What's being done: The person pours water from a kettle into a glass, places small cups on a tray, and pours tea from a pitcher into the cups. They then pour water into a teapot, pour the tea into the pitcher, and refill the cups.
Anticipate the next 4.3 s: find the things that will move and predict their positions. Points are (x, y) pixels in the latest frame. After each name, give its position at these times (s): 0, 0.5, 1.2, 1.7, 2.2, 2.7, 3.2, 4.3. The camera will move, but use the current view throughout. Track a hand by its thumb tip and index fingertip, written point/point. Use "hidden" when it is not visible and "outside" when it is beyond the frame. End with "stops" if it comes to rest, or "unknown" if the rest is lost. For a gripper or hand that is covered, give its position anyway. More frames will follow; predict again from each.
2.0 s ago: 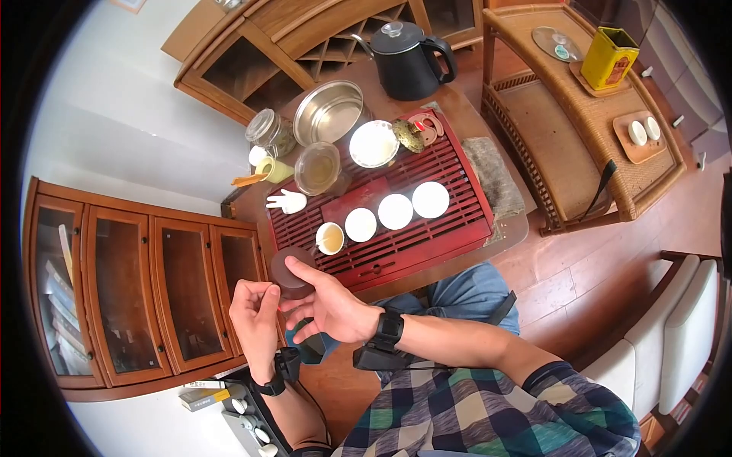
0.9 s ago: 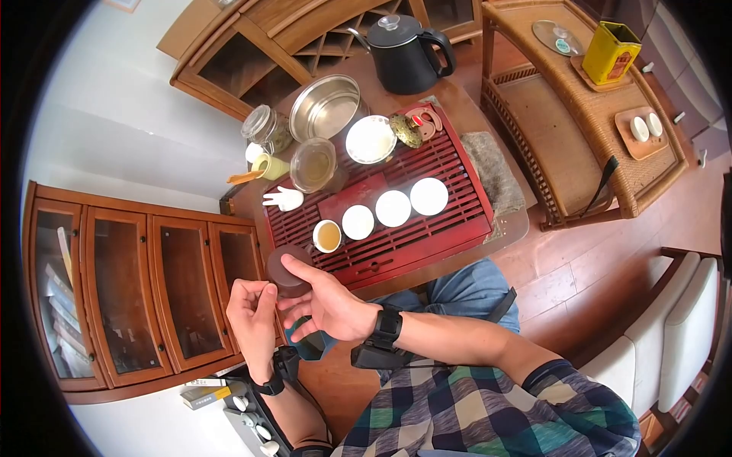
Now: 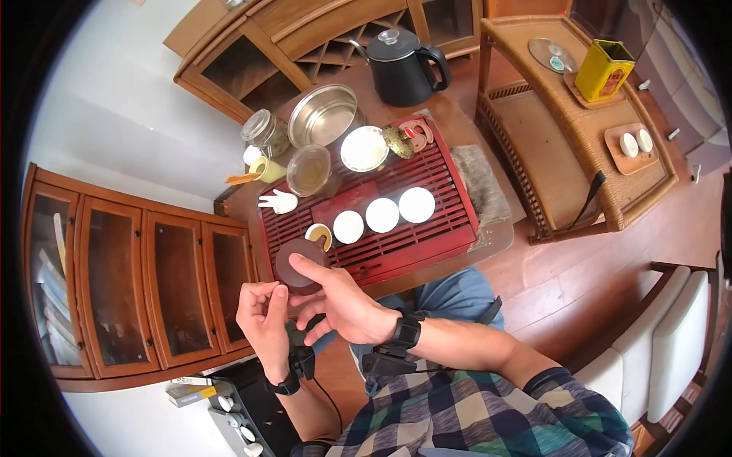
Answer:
brown clay teapot: (302, 267) (313, 264) (314, 259) (313, 259) (312, 258) (311, 259) (311, 258) (328, 247)
brown clay teapot lid: (299, 262) (311, 257) (312, 252) (312, 252) (311, 251) (309, 252) (310, 251) (325, 241)
left hand: (278, 285)/(274, 291) (289, 279)/(285, 284) (288, 271)/(285, 276) (288, 270)/(286, 275) (289, 272)/(285, 275) (287, 273)/(284, 276) (287, 271)/(283, 274) (299, 269)/(294, 272)
right hand: (299, 254)/(291, 288) (316, 243)/(299, 281) (317, 241)/(299, 278) (316, 243)/(297, 279) (315, 243)/(295, 278) (313, 244)/(294, 281) (313, 243)/(295, 280) (334, 227)/(312, 272)

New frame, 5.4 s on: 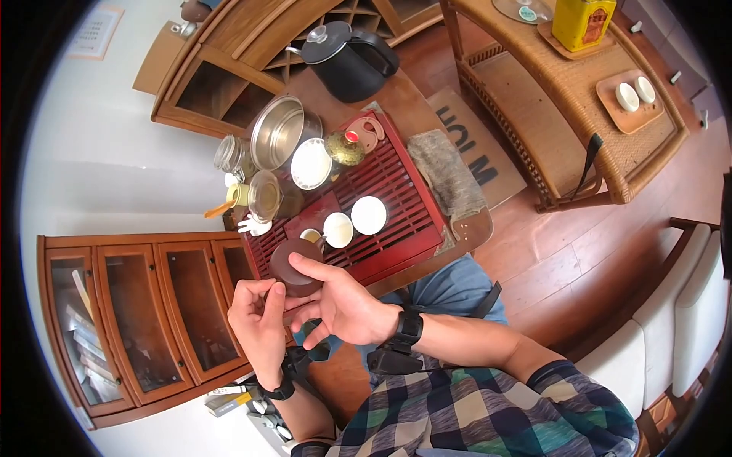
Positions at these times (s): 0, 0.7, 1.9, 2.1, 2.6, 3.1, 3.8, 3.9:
brown clay teapot: (297, 268) (295, 268) (293, 265) (293, 265) (295, 264) (292, 258) (318, 253) (322, 251)
brown clay teapot lid: (295, 262) (293, 261) (292, 258) (292, 258) (293, 257) (289, 253) (315, 246) (320, 245)
left hand: (276, 283)/(274, 287) (274, 282)/(272, 285) (273, 279)/(268, 283) (272, 279)/(270, 283) (273, 279)/(271, 283) (270, 281)/(267, 286) (292, 273)/(288, 276) (294, 271)/(292, 273)
right hand: (298, 252)/(283, 290) (294, 255)/(280, 290) (293, 254)/(278, 288) (293, 253)/(278, 287) (294, 252)/(279, 288) (290, 244)/(277, 285) (323, 233)/(298, 278) (328, 231)/(302, 275)

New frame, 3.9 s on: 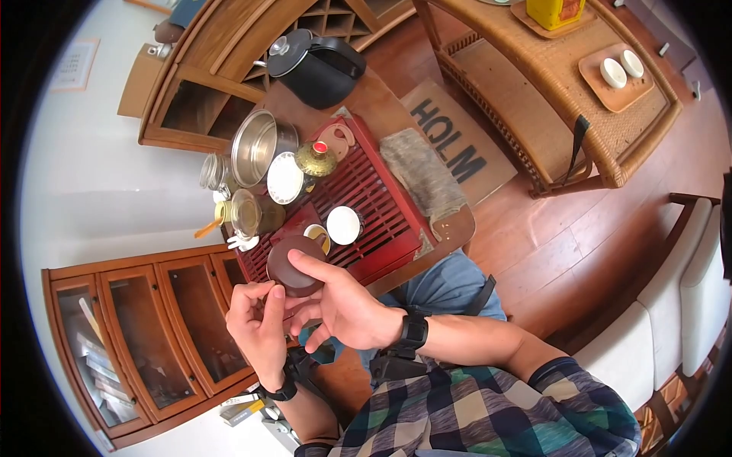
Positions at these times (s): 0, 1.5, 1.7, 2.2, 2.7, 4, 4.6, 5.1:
brown clay teapot: (297, 266) (297, 258) (296, 259) (296, 258) (296, 255) (299, 251) (292, 249) (221, 280)
brown clay teapot lid: (295, 260) (297, 250) (297, 250) (297, 248) (298, 245) (301, 241) (289, 240) (206, 282)
left hand: (274, 287)/(272, 290) (275, 273)/(273, 276) (275, 273)/(273, 275) (274, 271)/(271, 273) (276, 269)/(272, 272) (279, 264)/(276, 267) (267, 266)/(265, 269) (208, 314)/(210, 314)
right hand: (298, 249)/(281, 291) (297, 251)/(276, 283) (296, 251)/(276, 282) (295, 253)/(276, 280) (295, 249)/(278, 278) (299, 246)/(278, 274) (295, 252)/(272, 275) (298, 293)/(285, 285)

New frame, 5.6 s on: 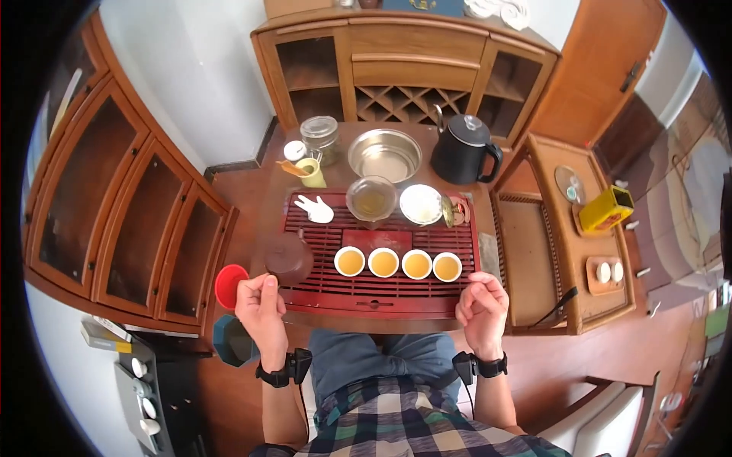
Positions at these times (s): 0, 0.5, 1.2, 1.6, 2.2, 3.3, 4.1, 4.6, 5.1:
brown clay teapot: (288, 259) (299, 260) (303, 257) stops
brown clay teapot lid: (284, 254) (292, 257) (298, 254) (301, 251) (301, 251) (302, 248) (305, 198) (317, 202) (317, 206)
left hand: (268, 278)/(269, 281) (283, 276)/(285, 278) (294, 277)/(292, 280) (297, 275)/(294, 277) (284, 256)/(282, 245) (295, 251)/(297, 244) (301, 198)/(300, 191) (316, 201)/(317, 197) (317, 206)/(315, 199)

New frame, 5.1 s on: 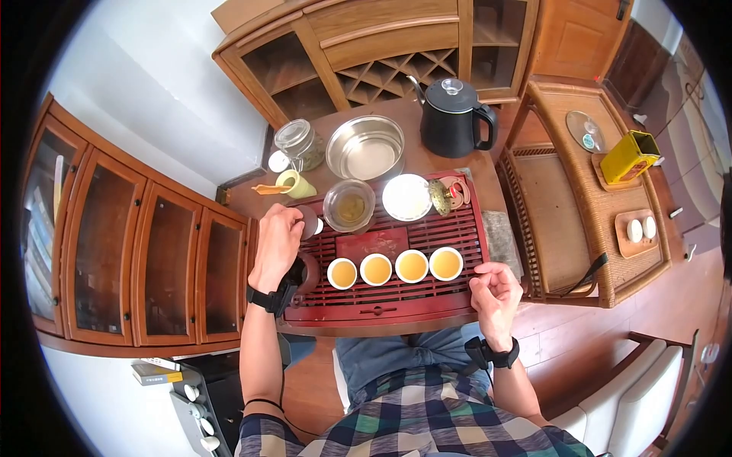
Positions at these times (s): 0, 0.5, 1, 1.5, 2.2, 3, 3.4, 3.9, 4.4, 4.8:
left hand: (299, 223)/(297, 216) (300, 225)/(300, 215) (259, 264)/(256, 253) (259, 296)/(263, 296) (273, 297)/(279, 299) (281, 306)/(280, 307) (287, 304)/(286, 304) stops

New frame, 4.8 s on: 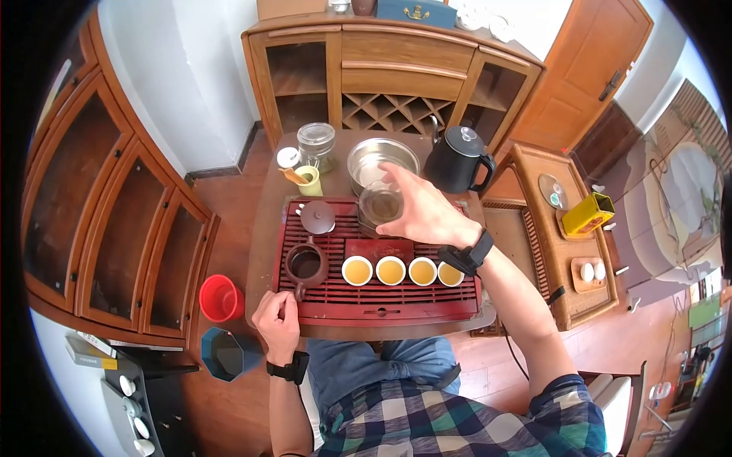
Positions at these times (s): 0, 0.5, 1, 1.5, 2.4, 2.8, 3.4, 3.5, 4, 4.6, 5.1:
glass tea strainer: (382, 202) (423, 198) (422, 210) (422, 212) (426, 207) stops
faceted glass pitcher: (376, 218) (376, 218) (376, 218) (376, 218) (376, 218) (376, 211) (373, 205) (369, 208) (337, 231) (316, 248) (310, 254)
right hand: (384, 228)/(384, 165) (421, 223)/(430, 161) (423, 234)/(429, 179) (423, 234)/(426, 181) (386, 232)/(392, 174) (376, 235)/(382, 179) (381, 228)/(374, 168) (379, 230)/(367, 169) (353, 248)/(325, 188) (345, 252)/(299, 208) (334, 251)/(284, 219)

